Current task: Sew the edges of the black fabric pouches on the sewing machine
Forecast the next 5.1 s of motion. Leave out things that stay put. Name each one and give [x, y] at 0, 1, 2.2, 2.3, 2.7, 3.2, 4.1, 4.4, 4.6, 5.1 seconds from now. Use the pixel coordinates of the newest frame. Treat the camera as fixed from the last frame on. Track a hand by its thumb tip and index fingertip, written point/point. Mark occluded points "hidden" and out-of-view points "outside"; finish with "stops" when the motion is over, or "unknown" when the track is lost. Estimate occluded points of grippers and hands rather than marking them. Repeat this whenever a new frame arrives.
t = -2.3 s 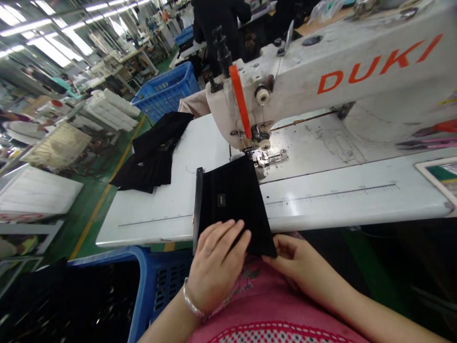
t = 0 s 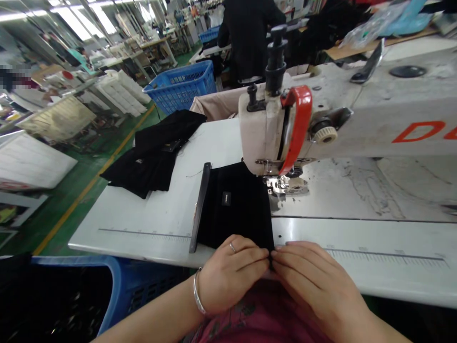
black fabric zipper pouch: [236, 208] [234, 167] [231, 155] [228, 159] [242, 253] [228, 227] [226, 214] [225, 198] [224, 188] [224, 173]
left hand: [265, 274]/[273, 267] [257, 202]/[266, 203] [253, 187]/[258, 182] [250, 192]/[254, 182] [260, 219]/[270, 204] [250, 205]/[266, 194] [272, 257]/[277, 236] [267, 231]/[274, 219] [265, 218]/[271, 206] [260, 203]/[264, 195]
right hand: [287, 276]/[270, 269] [276, 213]/[268, 203] [287, 198]/[282, 195] [290, 197]/[288, 193] [289, 193]/[289, 188] [279, 211]/[268, 206] [289, 224]/[272, 220] [287, 219]/[269, 213] [286, 213]/[269, 203] [289, 200]/[280, 193]

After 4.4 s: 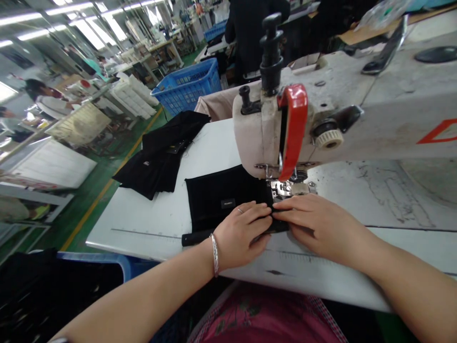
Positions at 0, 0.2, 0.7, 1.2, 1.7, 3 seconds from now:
black fabric zipper pouch: [227, 201] [226, 191] [226, 175] [228, 178] [227, 174] [220, 174]
left hand: [270, 237]/[278, 224] [268, 222]/[275, 210] [263, 207]/[268, 198] [265, 205]/[270, 204] [267, 198]/[270, 198] [262, 190]/[268, 192]
right hand: [292, 224]/[273, 218] [291, 217]/[273, 206] [295, 204]/[285, 195] [284, 211]/[279, 205] [283, 205]/[275, 203] [283, 201]/[274, 198]

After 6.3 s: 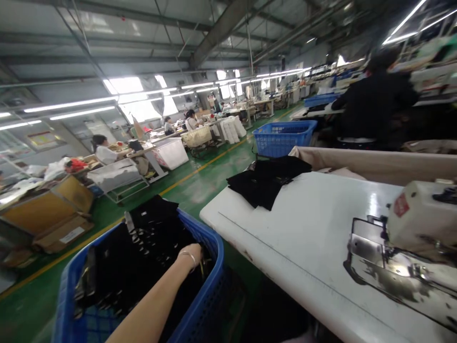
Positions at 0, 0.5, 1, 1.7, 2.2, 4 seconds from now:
black fabric zipper pouch: [268, 178] [266, 179] [292, 229] [340, 295] outside [348, 263]
left hand: [213, 245]/[210, 242] [266, 200]/[264, 195] [301, 236]/[305, 229] [328, 270]/[336, 263] [348, 308]/[347, 296] unknown

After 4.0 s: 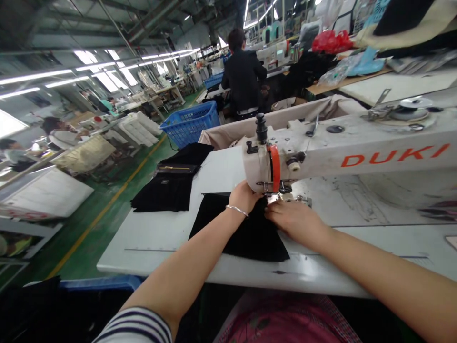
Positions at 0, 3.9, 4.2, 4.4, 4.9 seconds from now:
black fabric zipper pouch: [239, 229] hidden [234, 222] stops

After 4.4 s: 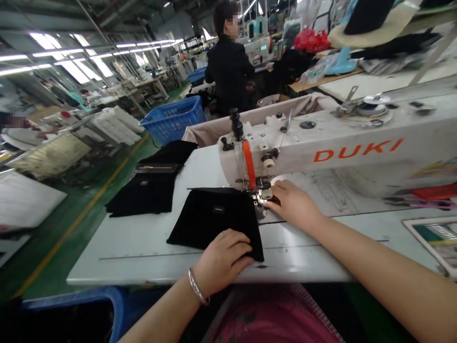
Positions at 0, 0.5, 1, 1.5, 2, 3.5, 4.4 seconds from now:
black fabric zipper pouch: [216, 221] [219, 220] [221, 220] [222, 219] [221, 218] [216, 213] [220, 210]
left hand: [253, 260]/[255, 253] [240, 233]/[249, 224] [237, 233]/[247, 223] [236, 232]/[245, 222] [235, 231]/[244, 219] [253, 220]/[257, 208] [247, 237]/[257, 230]
right hand: [268, 202]/[272, 200] [268, 268]/[264, 252] [269, 266]/[267, 250] [265, 263]/[265, 239] [263, 262]/[258, 249] [265, 245]/[253, 237] [268, 247]/[262, 247]

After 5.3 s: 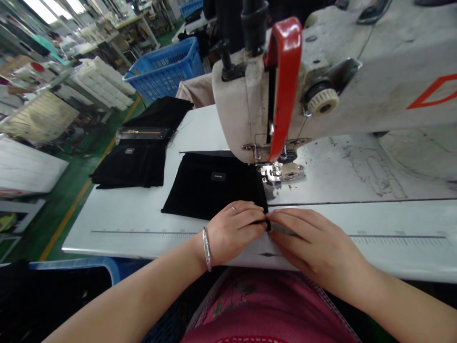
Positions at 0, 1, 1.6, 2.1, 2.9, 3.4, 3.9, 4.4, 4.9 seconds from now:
black fabric zipper pouch: [217, 188] [212, 158] [212, 151] [211, 150] [224, 245] [231, 237] stops
left hand: [260, 232]/[269, 232] [254, 185]/[260, 185] [253, 172]/[257, 173] [243, 171]/[255, 170] [246, 192]/[262, 180] [255, 196]/[264, 179] [231, 286]/[265, 261] [228, 284]/[261, 262] [265, 310]/[284, 302]
right hand: [283, 244]/[270, 238] [269, 207]/[263, 192] [268, 199]/[262, 189] [276, 194]/[272, 190] [276, 206]/[259, 199] [273, 205]/[263, 195] [278, 291]/[264, 279] [281, 303]/[268, 290] [279, 296]/[271, 291]

